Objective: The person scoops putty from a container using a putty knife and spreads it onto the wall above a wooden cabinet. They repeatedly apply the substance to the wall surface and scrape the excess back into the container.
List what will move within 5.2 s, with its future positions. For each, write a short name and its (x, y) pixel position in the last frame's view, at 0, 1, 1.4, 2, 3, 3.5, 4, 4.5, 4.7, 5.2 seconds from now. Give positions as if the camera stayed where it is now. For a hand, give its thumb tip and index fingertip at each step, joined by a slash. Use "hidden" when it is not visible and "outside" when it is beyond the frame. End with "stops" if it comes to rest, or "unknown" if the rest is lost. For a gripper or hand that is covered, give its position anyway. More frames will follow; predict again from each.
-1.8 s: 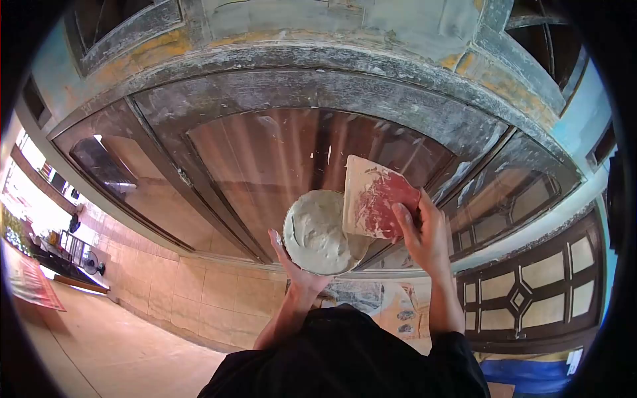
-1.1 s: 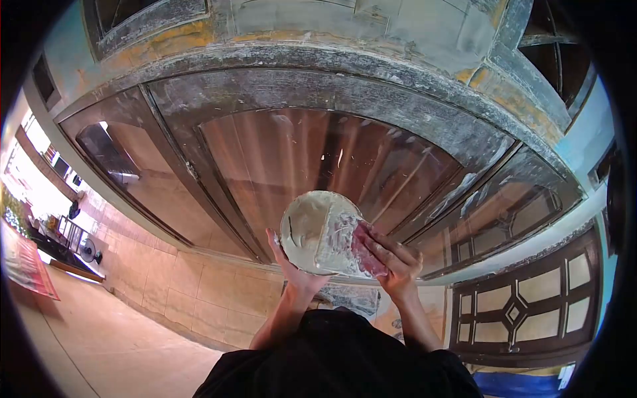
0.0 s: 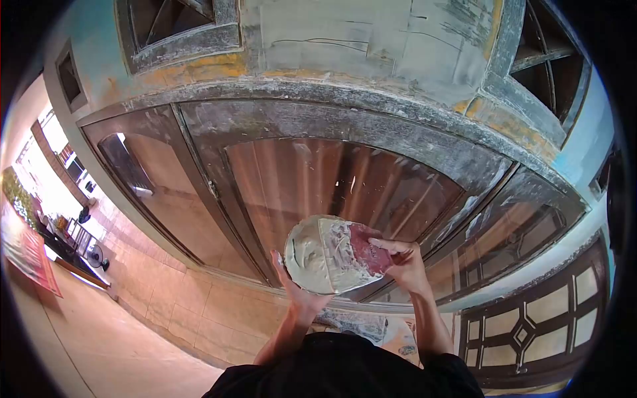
round container of white putty: (324, 255) (324, 244) (331, 244) (331, 241) (338, 241) (339, 242) (345, 243) (343, 242) (348, 243) (351, 245)
red putty knife: (354, 255) (355, 225) (364, 225) (369, 219) (499, 5) outside outside outside (490, 2) (507, 17)
left hand: (272, 252)/(315, 231) (273, 239)/(313, 219) (279, 239)/(320, 220) (278, 236)/(320, 217) (288, 235)/(328, 219) (287, 232)/(328, 216) (296, 233)/(335, 219) (295, 233)/(332, 218) (298, 232)/(339, 217) (301, 234)/(340, 218)
right hand: (377, 268)/(369, 242) (371, 238)/(386, 215) (385, 231)/(395, 223) (386, 231)/(397, 226) (521, 22)/(520, 23) (503, 6)/(515, 22) (507, 0)/(510, 6) (518, 2)/(519, 8) (511, 11)/(521, 25) (525, 27)/(532, 38)

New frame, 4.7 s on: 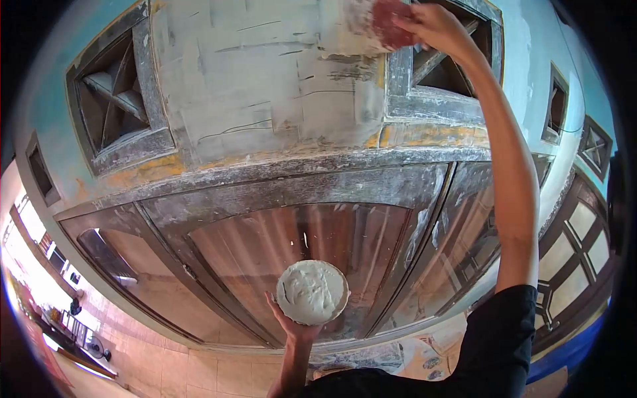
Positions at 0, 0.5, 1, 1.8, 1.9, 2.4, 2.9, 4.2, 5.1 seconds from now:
red putty knife: (376, 24) (397, 29) (404, 25) (362, 19) (376, 24) (407, 26) (382, 41) (362, 59) (383, 65)
right hand: (397, 23)/(412, 30) (417, 31)/(428, 36) (420, 27)/(427, 27) (380, 9)/(396, 16) (399, 22)/(412, 28) (429, 28)/(438, 31) (398, 43)/(410, 46) (383, 61)/(396, 67) (405, 63)/(413, 69)

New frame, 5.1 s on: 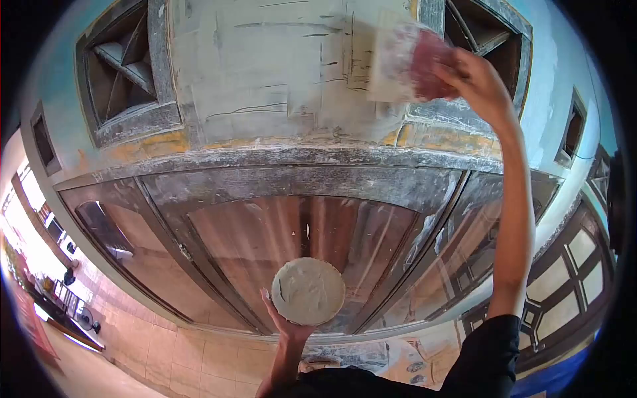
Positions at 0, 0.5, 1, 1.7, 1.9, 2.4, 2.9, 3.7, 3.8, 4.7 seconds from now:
red putty knife: (411, 62) (418, 62) (468, 147) (354, 289) (345, 288) (336, 280) (328, 269) (329, 268) (329, 268) (323, 296)
left hand: (262, 292)/(294, 273) (259, 289)/(291, 270) (257, 288)/(292, 268) (264, 296)/(298, 278) (261, 298)/(296, 279) (259, 296)/(293, 275) (254, 298)/(286, 275) stops
right hand: (435, 62)/(441, 70) (441, 70)/(449, 78) (476, 156)/(471, 147) (370, 292)/(371, 286) (364, 297)/(364, 290) (366, 289)/(353, 274) (344, 259)/(346, 246) (345, 272)/(346, 263) (346, 272)/(348, 266) (348, 295)/(343, 285)

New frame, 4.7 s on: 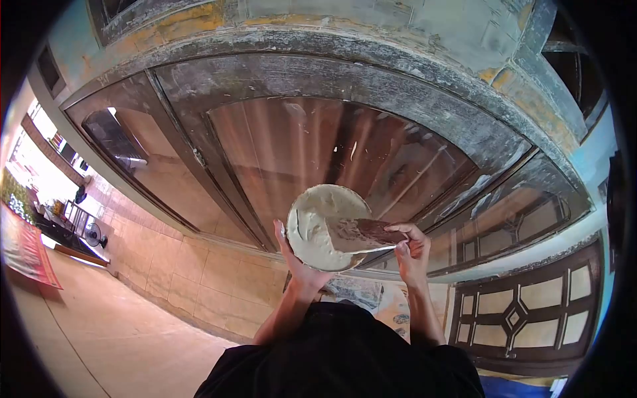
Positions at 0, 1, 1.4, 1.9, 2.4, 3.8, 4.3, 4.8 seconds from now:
round container of white putty: (329, 228) (318, 217) (315, 214) (312, 211) (317, 211) (324, 214) stops
red putty knife: (361, 235) (345, 223) (346, 226) (345, 214) (398, 153) hidden hidden hidden
left hand: (275, 222)/(318, 203) (261, 215)/(302, 190) unknown
right hand: (391, 241)/(387, 227) (372, 233)/(385, 237) (381, 230)/(375, 222) (379, 228)/(367, 209) (421, 172)/(417, 160) unknown

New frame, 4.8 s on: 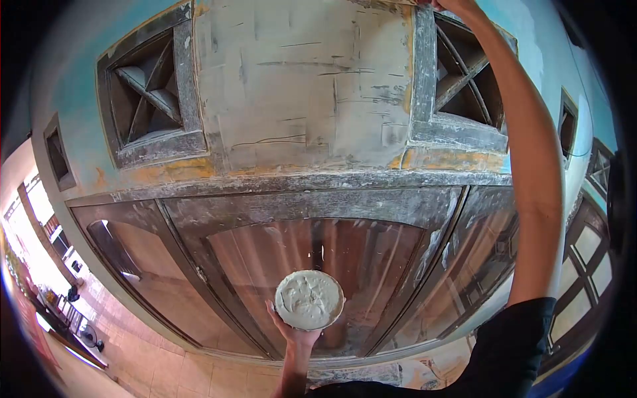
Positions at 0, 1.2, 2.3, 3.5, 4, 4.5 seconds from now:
red putty knife: (403, 2) (410, 15) (378, 11) (359, 11) (372, 14) (362, 20)
right hand: outside (426, 1)/(444, 18) outside/(407, 13) outside/(391, 3) outside/(404, 12) (383, 1)/(397, 16)

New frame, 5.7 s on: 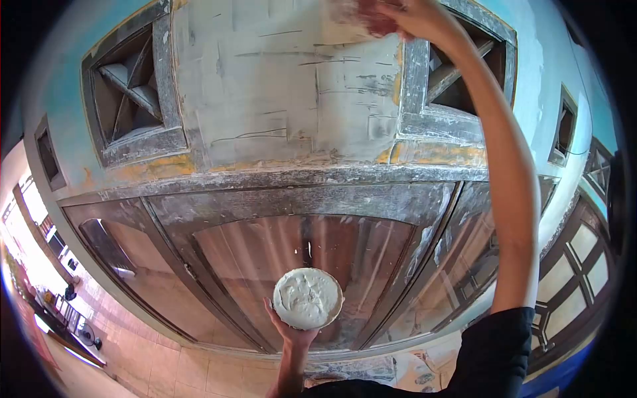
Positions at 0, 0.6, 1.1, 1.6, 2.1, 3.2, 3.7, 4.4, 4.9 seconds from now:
red putty knife: (362, 17) (371, 21) (341, 18) (376, 21) (401, 26) (416, 14) (358, 4) (383, 9) (399, 11)
right hand: (379, 10)/(403, 22) (390, 10)/(401, 16) (362, 2)/(383, 11) (400, 7)/(413, 18) (415, 16)/(424, 23) (434, 6)/(438, 16) outside outside/(410, 6) outside/(433, 10)

